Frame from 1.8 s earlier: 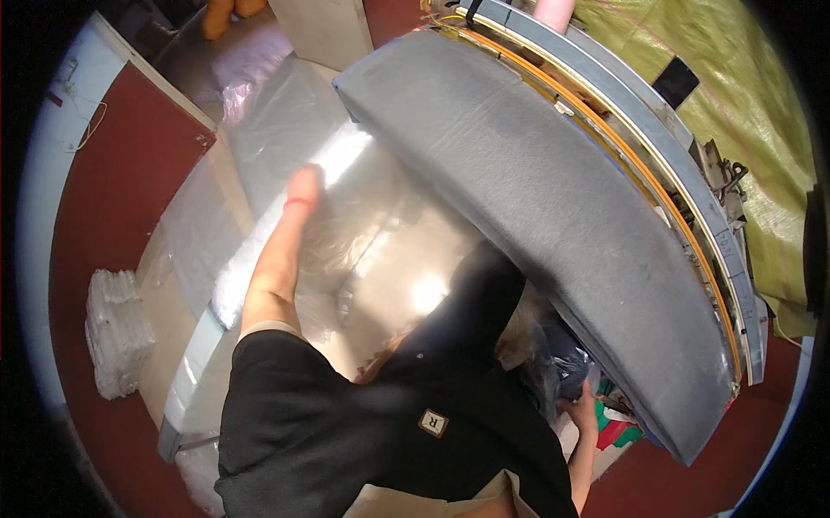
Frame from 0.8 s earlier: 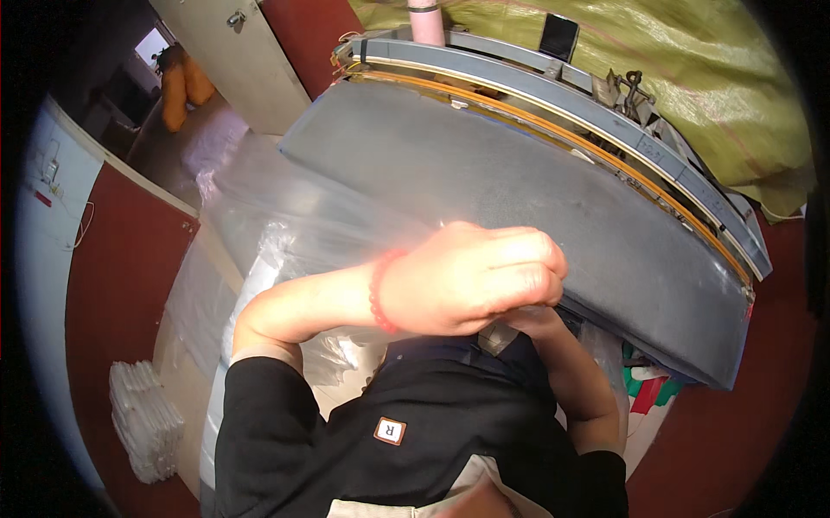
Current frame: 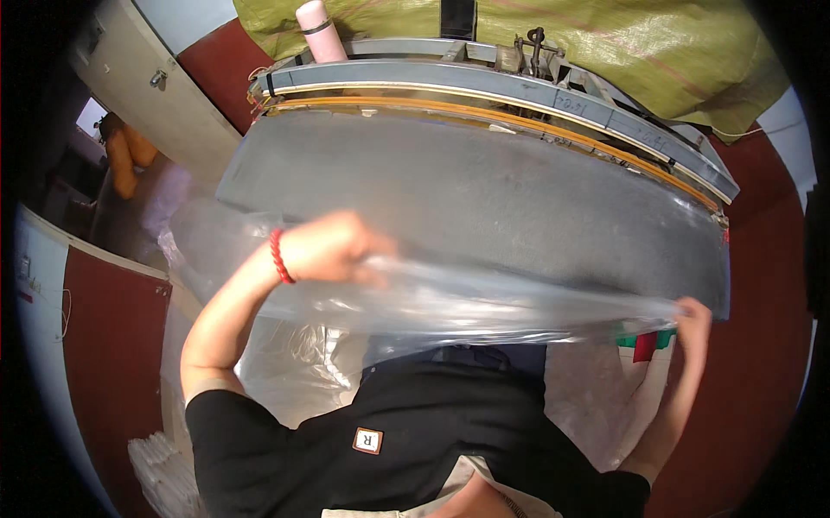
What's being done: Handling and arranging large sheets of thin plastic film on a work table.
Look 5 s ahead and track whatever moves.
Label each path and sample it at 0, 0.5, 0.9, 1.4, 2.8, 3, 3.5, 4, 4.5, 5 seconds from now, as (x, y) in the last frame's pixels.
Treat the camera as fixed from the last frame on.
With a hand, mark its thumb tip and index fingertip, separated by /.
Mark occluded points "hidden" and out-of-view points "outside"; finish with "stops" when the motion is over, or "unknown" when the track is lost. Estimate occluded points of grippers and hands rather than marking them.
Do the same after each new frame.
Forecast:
large clear plastic film sheet: (415, 300) (417, 222) (430, 239) (505, 229) (378, 228) (378, 228) (378, 228) (378, 228) (378, 228) hidden
large clear plastic film sheet: hidden hidden hidden hidden (257, 349) (266, 361) (266, 375) (287, 285) (411, 245) (526, 249)
left hand: (381, 281)/(384, 261) (172, 108)/(167, 102) (267, 169)/(255, 158) (315, 145)/(300, 131) (223, 367)/(213, 369) (233, 412)/(230, 417) (226, 476)/(226, 476) (287, 194)/(311, 139) (228, 100)/(226, 97) (380, 134)/(372, 144)
right hand: (675, 319)/(675, 314) (716, 303)/(712, 298) (668, 280)/(669, 276) (735, 205)/(741, 205) (671, 178)/(682, 167) (655, 164)/(666, 148) (653, 166)/(660, 149) (345, 209)/(335, 141) (627, 280)/(630, 275) (711, 263)/(707, 271)

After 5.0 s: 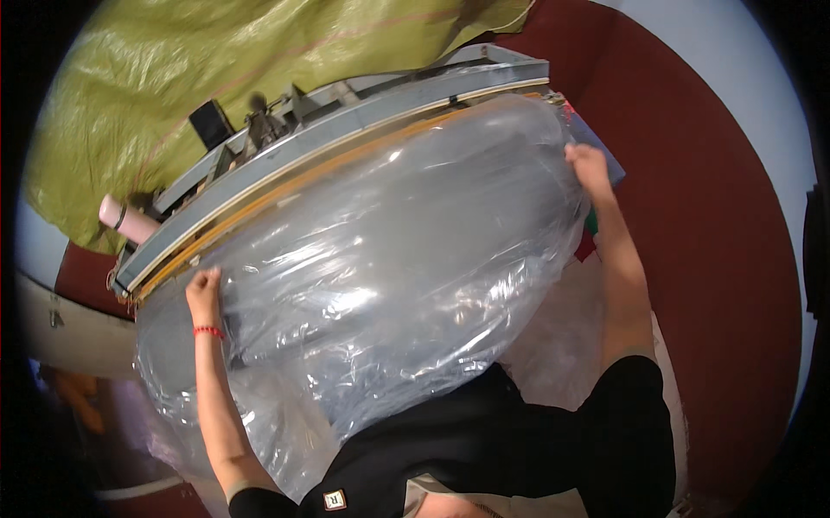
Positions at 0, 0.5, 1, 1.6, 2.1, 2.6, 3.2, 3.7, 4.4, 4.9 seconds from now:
large clear plastic film sheet: hidden hidden hidden (327, 320) (318, 327) (327, 319) (332, 311) (356, 275) (362, 281) (345, 299)
large clear plastic film sheet: (389, 272) (400, 281) (387, 271) (304, 338) (304, 341) (318, 328) (322, 319) (351, 271) (354, 273) (335, 301)
left hand: (215, 270)/(216, 283) (224, 283)/(224, 295) (226, 284)/(225, 296) (165, 390)/(168, 395) (158, 329)/(157, 327) (180, 307)/(174, 311) (180, 301)/(177, 299) (143, 302)/(147, 306) (142, 298)/(144, 298) (155, 307)/(157, 307)
right hand: (568, 149)/(570, 158) (579, 217)/(587, 230) (512, 126)/(525, 136) (540, 130)/(541, 125) (572, 135)/(574, 130) (618, 157)/(623, 159) (619, 142)/(622, 143) (541, 102)/(542, 105) (551, 90)/(550, 93) (590, 121)/(594, 120)

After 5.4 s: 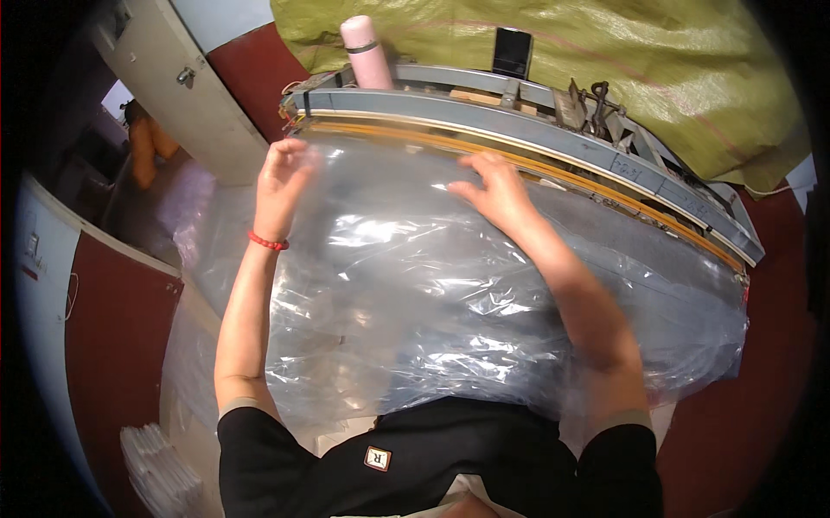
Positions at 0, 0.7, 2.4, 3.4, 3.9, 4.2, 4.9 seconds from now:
large clear plastic film sheet: (467, 285) (504, 320) (462, 308) (552, 279) (551, 281) (549, 280) (456, 307)
large clear plastic film sheet: (454, 285) (497, 314) (455, 308) (547, 276) (546, 277) (544, 277) (450, 306)
left hand: (313, 163)/(313, 158) (465, 218)/(465, 221) (362, 171)/(358, 168) (305, 127)/(306, 133) (290, 134)/(290, 139) (303, 130)/(304, 131) (329, 207)/(327, 205)
right hand: (456, 185)/(468, 164) (600, 236)/(600, 239) (749, 400)/(748, 398) (742, 273)/(741, 277) (746, 271)/(746, 274) (752, 266)/(748, 266) (555, 213)/(557, 173)

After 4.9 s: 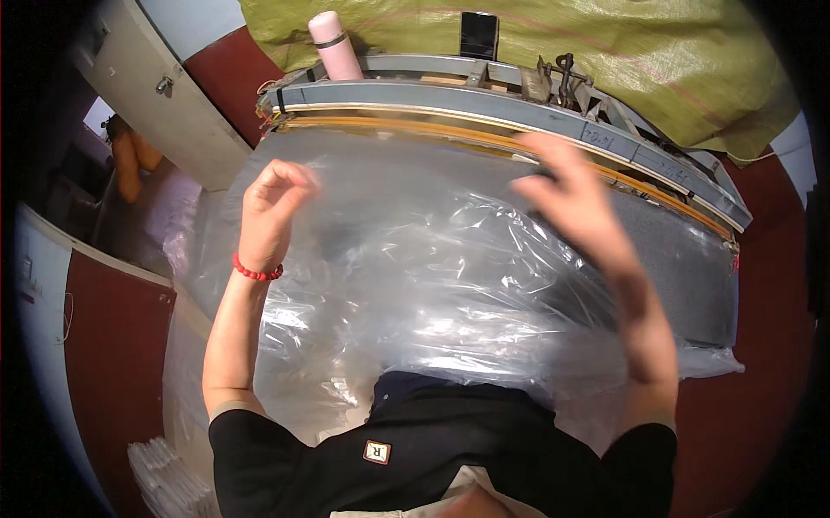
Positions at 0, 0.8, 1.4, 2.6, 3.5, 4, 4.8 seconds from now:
large clear plastic film sheet: (434, 278) (467, 329) (464, 322) (583, 325) (524, 302) (486, 300) (535, 276)
large clear plastic film sheet: (428, 278) (461, 330) (458, 322) (580, 321) (519, 301) (480, 300) (535, 276)
left hand: (306, 187)/(304, 186) (348, 341)/(355, 339) (268, 230)/(271, 222) (525, 184)/(527, 184) (317, 182)/(313, 178) (438, 264)/(433, 219) (375, 135)/(381, 138)
right hand: (528, 182)/(528, 142) (766, 317)/(766, 319) (737, 287)/(736, 290) (736, 295)/(736, 298) (735, 292)/(735, 296) (736, 293)/(736, 296) (747, 280)/(746, 277)

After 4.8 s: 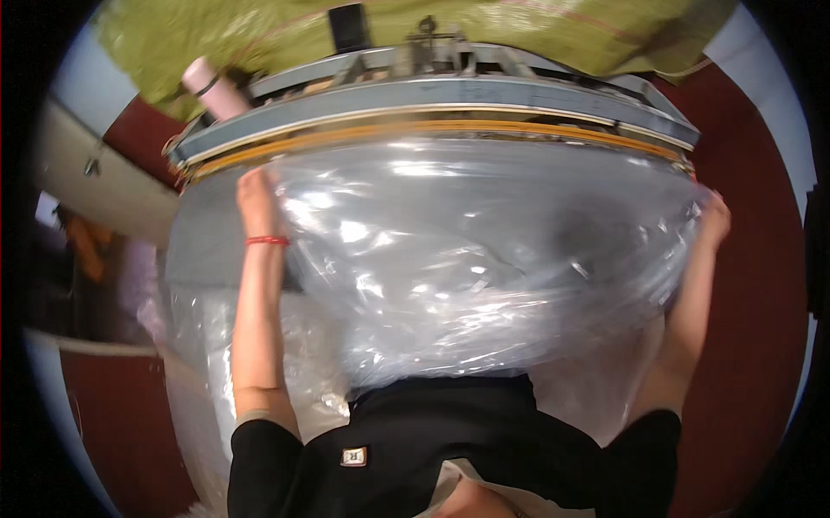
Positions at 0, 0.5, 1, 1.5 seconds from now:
large clear plastic film sheet: (454, 259) (442, 238) (430, 247) (417, 280)
large clear plastic film sheet: (454, 259) (442, 238) (430, 247) (417, 280)
left hand: (259, 169)/(266, 169) (241, 154)/(241, 161) (228, 167)/(233, 184) (351, 180)/(353, 188)
right hand: (711, 192)/(709, 189) (657, 146)/(660, 151) (662, 149)/(664, 151) (680, 160)/(683, 149)

